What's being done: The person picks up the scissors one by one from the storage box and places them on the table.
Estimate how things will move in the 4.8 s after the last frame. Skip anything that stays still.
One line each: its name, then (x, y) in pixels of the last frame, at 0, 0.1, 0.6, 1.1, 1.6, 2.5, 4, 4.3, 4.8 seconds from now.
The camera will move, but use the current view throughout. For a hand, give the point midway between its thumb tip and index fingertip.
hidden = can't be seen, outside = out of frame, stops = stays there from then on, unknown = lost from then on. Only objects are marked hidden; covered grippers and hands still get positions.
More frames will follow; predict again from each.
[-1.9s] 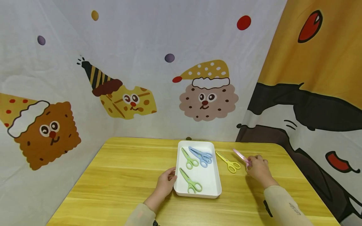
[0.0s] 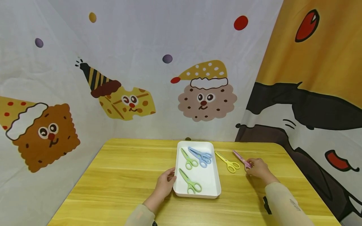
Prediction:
right hand: (249, 169) (249, 169) (249, 170) (249, 169) (247, 167) (230, 160) (199, 173) (194, 176) (189, 181)

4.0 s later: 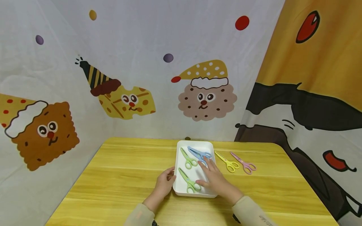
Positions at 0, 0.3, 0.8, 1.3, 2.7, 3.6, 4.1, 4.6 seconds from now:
green scissors: (189, 181) (189, 181) (189, 181) (188, 180) (190, 178) (192, 168) (195, 164) (199, 163)
right hand: (199, 172) (194, 175) (189, 180) (188, 185) (196, 186) (196, 176) (200, 173) (202, 170)

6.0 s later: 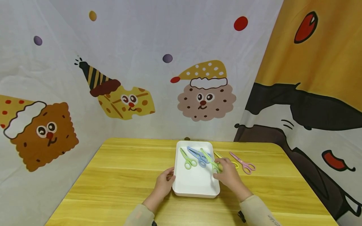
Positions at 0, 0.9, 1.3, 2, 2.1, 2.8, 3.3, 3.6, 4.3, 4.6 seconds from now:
green scissors: (212, 161) (218, 160) (224, 161) (229, 161) (229, 161) (235, 159) (240, 159) (243, 159) (250, 158) (253, 159)
right hand: (215, 169) (223, 167) (227, 168) (233, 168) (234, 168) (240, 167) (245, 166) (248, 166) (255, 166) (258, 166)

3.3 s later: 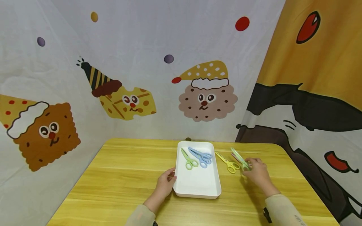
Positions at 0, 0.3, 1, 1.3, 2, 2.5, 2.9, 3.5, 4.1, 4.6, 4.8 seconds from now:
green scissors: (242, 160) (244, 159) (252, 159) (255, 160) (258, 160) (259, 162) stops
right hand: (246, 167) (249, 167) (256, 166) (260, 167) (264, 167) stops

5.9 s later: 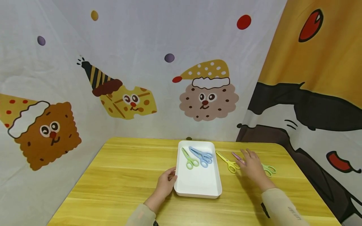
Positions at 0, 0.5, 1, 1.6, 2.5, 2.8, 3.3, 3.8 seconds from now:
right hand: (240, 156) (222, 158) (211, 160) (203, 161) (189, 161) (186, 160) (188, 161) (189, 160)

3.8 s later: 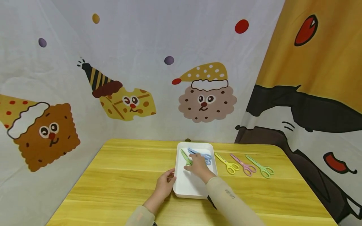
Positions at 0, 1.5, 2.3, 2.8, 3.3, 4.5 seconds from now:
green scissors: (187, 159) (186, 159) (188, 155) (188, 155) (194, 155) (204, 157)
right hand: (188, 162) (190, 167) (191, 163) (190, 161) (197, 162) (207, 164)

